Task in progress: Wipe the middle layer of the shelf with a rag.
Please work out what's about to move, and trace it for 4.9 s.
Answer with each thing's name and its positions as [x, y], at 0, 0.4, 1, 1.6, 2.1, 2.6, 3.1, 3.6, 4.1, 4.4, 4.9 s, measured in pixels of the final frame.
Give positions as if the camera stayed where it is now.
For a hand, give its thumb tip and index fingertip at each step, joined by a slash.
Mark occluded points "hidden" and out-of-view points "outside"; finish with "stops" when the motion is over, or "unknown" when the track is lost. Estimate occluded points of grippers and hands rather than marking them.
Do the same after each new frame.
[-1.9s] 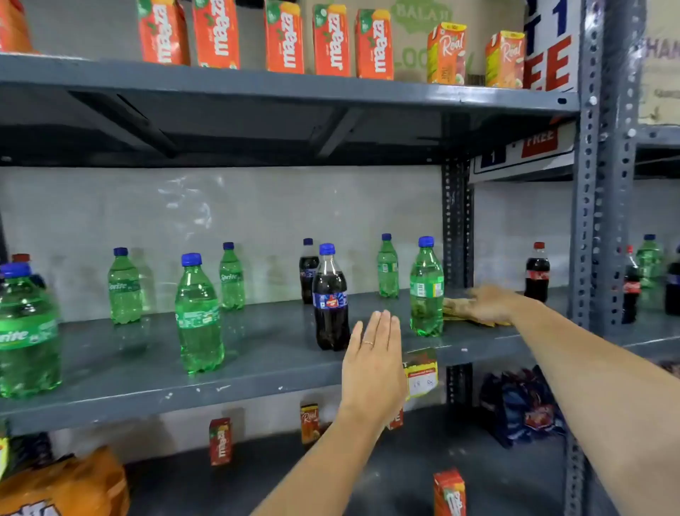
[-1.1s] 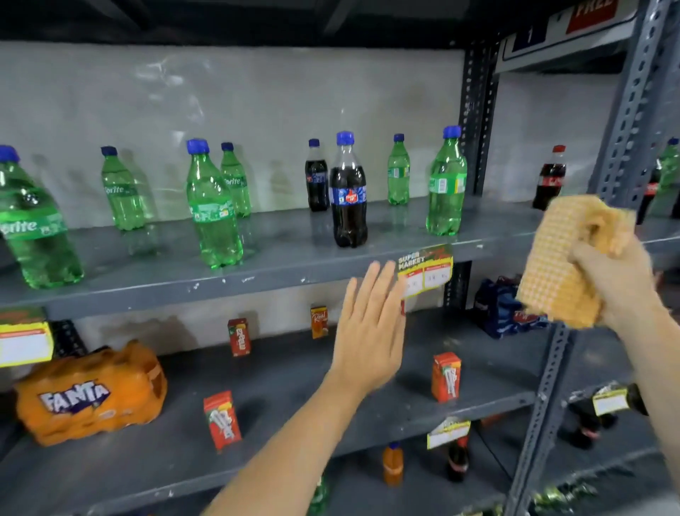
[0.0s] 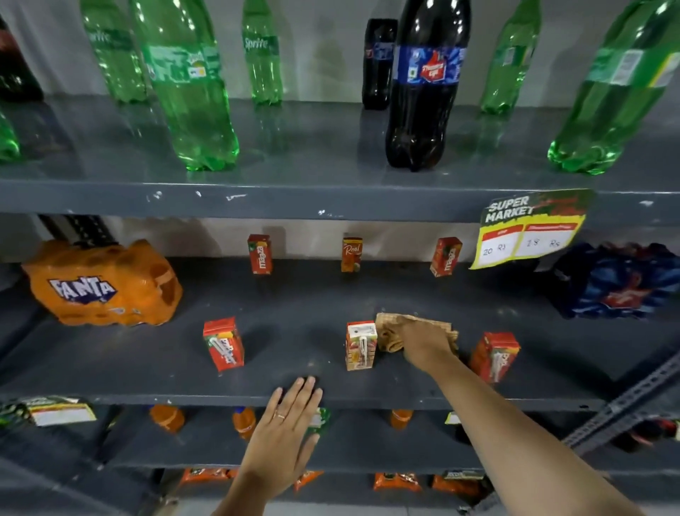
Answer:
yellow checkered rag: [412, 331] [423, 371] [415, 348] [277, 342] [288, 404] [288, 340] [195, 405] [152, 397] [15, 362] [99, 356] [112, 329]
left hand: [315, 436]/[314, 393] [315, 436]/[315, 393] [279, 423]/[274, 380] [232, 435]/[233, 392] [204, 440]/[210, 394] [166, 423]/[165, 380] [122, 417]/[124, 379] [66, 427]/[74, 385] [23, 427]/[14, 389] [24, 430]/[18, 388] [59, 376]/[69, 340]
right hand: [413, 337]/[398, 325] [426, 384]/[388, 354] [417, 356]/[400, 335] [300, 346]/[270, 323] [290, 422]/[255, 390] [291, 350]/[275, 321] [193, 402]/[191, 409] [147, 409]/[141, 396] [30, 353]/[12, 355] [119, 353]/[91, 363] [124, 313]/[107, 315]

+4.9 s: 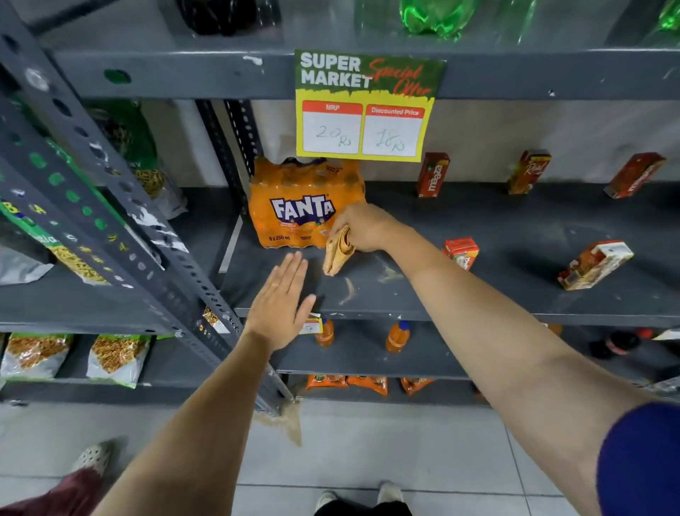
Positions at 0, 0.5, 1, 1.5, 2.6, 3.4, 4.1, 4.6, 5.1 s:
yellow checkered rag: [339, 250] [368, 314] [389, 256] [372, 264] [399, 220] [475, 187] [509, 277] [501, 251] [493, 317]
left hand: [309, 293]/[299, 260] [309, 288]/[304, 262] [308, 288]/[303, 263] [308, 289]/[303, 263] [374, 270]/[369, 248] [381, 276]/[380, 252] [408, 280]/[383, 255] [392, 274]/[381, 256] [397, 277]/[397, 261]
right hand: [352, 234]/[329, 236] [381, 312]/[357, 310] [388, 259]/[377, 250] [389, 263]/[374, 251] [405, 215]/[394, 211] [491, 181]/[477, 178] [518, 292]/[473, 271] [498, 256]/[484, 248] [508, 306]/[487, 298]

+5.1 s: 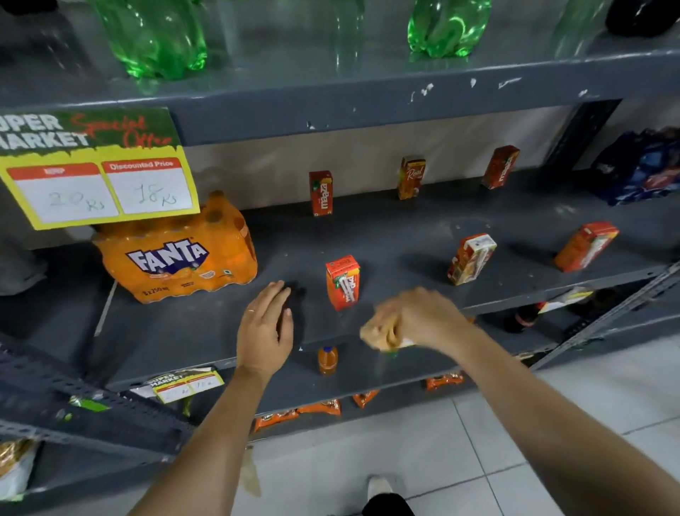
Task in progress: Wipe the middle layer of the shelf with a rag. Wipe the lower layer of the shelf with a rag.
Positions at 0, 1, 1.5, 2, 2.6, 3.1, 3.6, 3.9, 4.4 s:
yellow checkered rag: [385, 331] [471, 190] [465, 230] [452, 204] [510, 243] [497, 235] [524, 300] [515, 262] outside
left hand: [286, 309]/[286, 291] [417, 284]/[397, 264] [416, 284]/[396, 266] [414, 285]/[396, 265] [416, 285]/[397, 265] [415, 285]/[397, 265] [416, 286]/[398, 266] [418, 284]/[398, 265] [541, 298]/[538, 276]
right hand: [394, 317]/[378, 312] [475, 180]/[459, 182] [481, 233]/[456, 241] [460, 203]/[446, 202] [504, 232]/[486, 232] [502, 239]/[487, 235] [546, 302]/[510, 301] [543, 259]/[506, 250] [676, 284]/[653, 278]

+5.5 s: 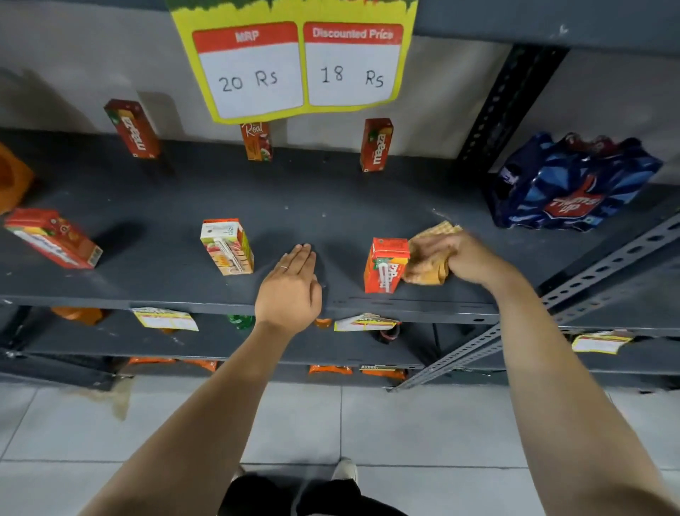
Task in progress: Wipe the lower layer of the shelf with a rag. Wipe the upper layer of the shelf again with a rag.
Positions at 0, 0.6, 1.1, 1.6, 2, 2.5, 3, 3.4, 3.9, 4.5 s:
yellow checkered rag: [431, 255] [445, 238] [451, 298] [462, 279] [433, 242] [454, 322] [286, 213] [295, 231] [297, 290] hidden
left hand: [311, 280]/[308, 257] [311, 280]/[309, 257] [311, 281]/[309, 257] [311, 281]/[308, 257] [310, 281]/[307, 258] [311, 280]/[309, 254] [197, 314]/[184, 279] [187, 304]/[174, 271] [184, 303]/[172, 270] [239, 38]/outside
right hand: [445, 263]/[417, 257] [445, 245]/[439, 237] [473, 289]/[439, 273] [467, 287]/[444, 272] [455, 245]/[434, 224] [458, 340]/[417, 298] [293, 219]/[260, 193] [284, 243]/[272, 210] [307, 311]/[256, 273] unknown

